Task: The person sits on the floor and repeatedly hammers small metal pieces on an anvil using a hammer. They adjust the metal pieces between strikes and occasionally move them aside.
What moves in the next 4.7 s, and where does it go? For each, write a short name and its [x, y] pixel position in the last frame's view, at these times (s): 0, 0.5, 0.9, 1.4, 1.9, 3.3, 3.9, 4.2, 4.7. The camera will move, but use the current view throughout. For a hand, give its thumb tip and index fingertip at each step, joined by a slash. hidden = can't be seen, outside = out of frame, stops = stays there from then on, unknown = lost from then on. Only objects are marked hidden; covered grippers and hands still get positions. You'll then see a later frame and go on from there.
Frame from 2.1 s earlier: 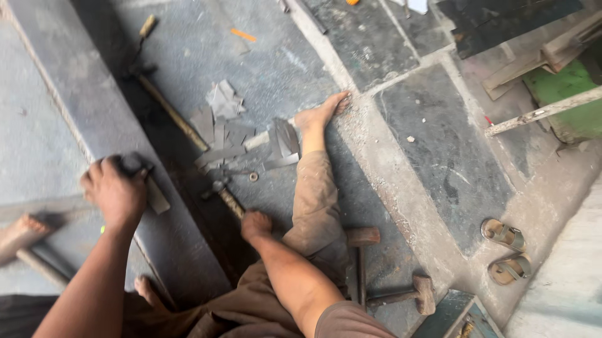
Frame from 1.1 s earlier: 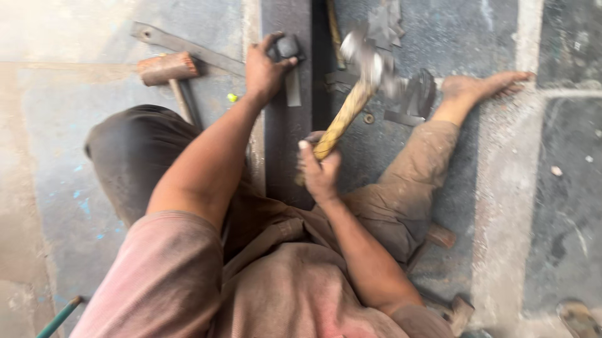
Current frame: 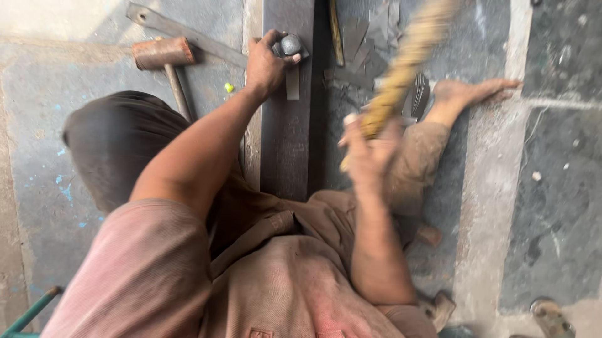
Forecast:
ball-peen hammer with yellow patterned handle: [403, 75] [362, 92] [469, 172] [334, 142] [338, 146] stops
square steel flatter block with round knob: [290, 46] [287, 66] [288, 100] [293, 126] [297, 169] stops
thin grey metal strip: [398, 118] [398, 118] [398, 118] [398, 118] [398, 118] [388, 116] [391, 106] [364, 100] [338, 129]
left hand: [300, 58]/[285, 33] [299, 81]/[283, 55] [296, 103]/[281, 76] [289, 136]/[280, 106] [289, 113]/[290, 83] [312, 110]/[305, 106] [319, 108]/[315, 101] [342, 105]/[347, 63] [320, 121]/[320, 104]
right hand: [352, 120]/[366, 110] [342, 139]/[354, 134] [370, 153]/[371, 161] [326, 173]/[329, 170] [304, 149]/[323, 135] [393, 117]/[395, 108] [394, 115]/[395, 113] [371, 116]/[373, 105] [350, 136]/[353, 136]

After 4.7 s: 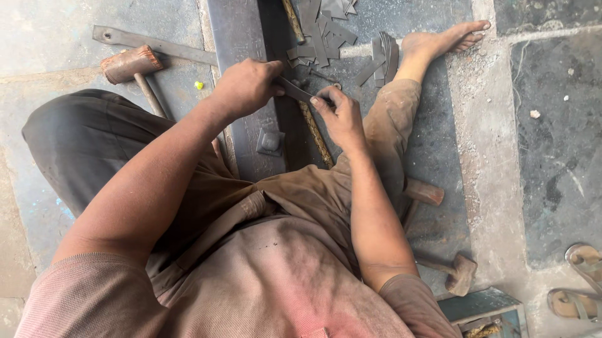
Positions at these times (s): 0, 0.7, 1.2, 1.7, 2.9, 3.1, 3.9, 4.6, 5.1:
ball-peen hammer with yellow patterned handle: [313, 130] hidden hidden hidden [296, 99] [302, 112] [259, 36] [307, 30] [302, 67]
square steel flatter block with round knob: [270, 142] [270, 142] hidden hidden [226, 23] [223, 23] [219, 22] [224, 28] [229, 48]
thin grey metal strip: [295, 91] [299, 107] [289, 93] [247, 53] [233, 44] stops
left hand: [280, 90]/[277, 74] [269, 109]/[264, 86] [267, 96]/[270, 71] [260, 143]/[274, 118] [236, 42]/[226, 25] [236, 45]/[221, 23] [239, 42]/[227, 18] [244, 55]/[228, 34] [247, 73]/[231, 48]
right hand: [311, 97]/[316, 98] [307, 102]/[313, 112] [304, 98]/[300, 101] [272, 67]/[268, 72] [282, 97]/[306, 85] [299, 127]/[306, 126] [275, 58]/[278, 23] [296, 71]/[315, 33] [298, 98]/[306, 80]

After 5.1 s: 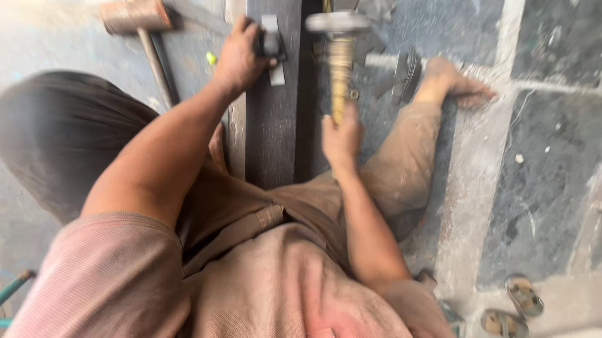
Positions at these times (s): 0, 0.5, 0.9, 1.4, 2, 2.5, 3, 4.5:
ball-peen hammer with yellow patterned handle: [340, 80] [385, 103] [375, 106] [321, 110] [336, 116] [369, 82] [338, 96] [326, 123]
square steel flatter block with round knob: [271, 44] [273, 70] [276, 67] [278, 77] [295, 154] stops
thin grey metal strip: [274, 54] [274, 54] [274, 54] [274, 54] [274, 54] [291, 47] [293, 45] hidden
left hand: [275, 69]/[264, 35] [276, 84]/[265, 52] [274, 80]/[259, 46] [278, 93]/[262, 61] [253, 42]/[230, 12] [275, 37]/[243, 25] [277, 38]/[251, 27] [300, 48]/[300, 41]
right hand: [328, 113]/[341, 96] [338, 121]/[355, 103] [347, 127]/[357, 123] [326, 124]/[334, 115] [322, 131]/[326, 124] [344, 98]/[350, 108] [327, 115]/[333, 116] [369, 92]/[380, 102]

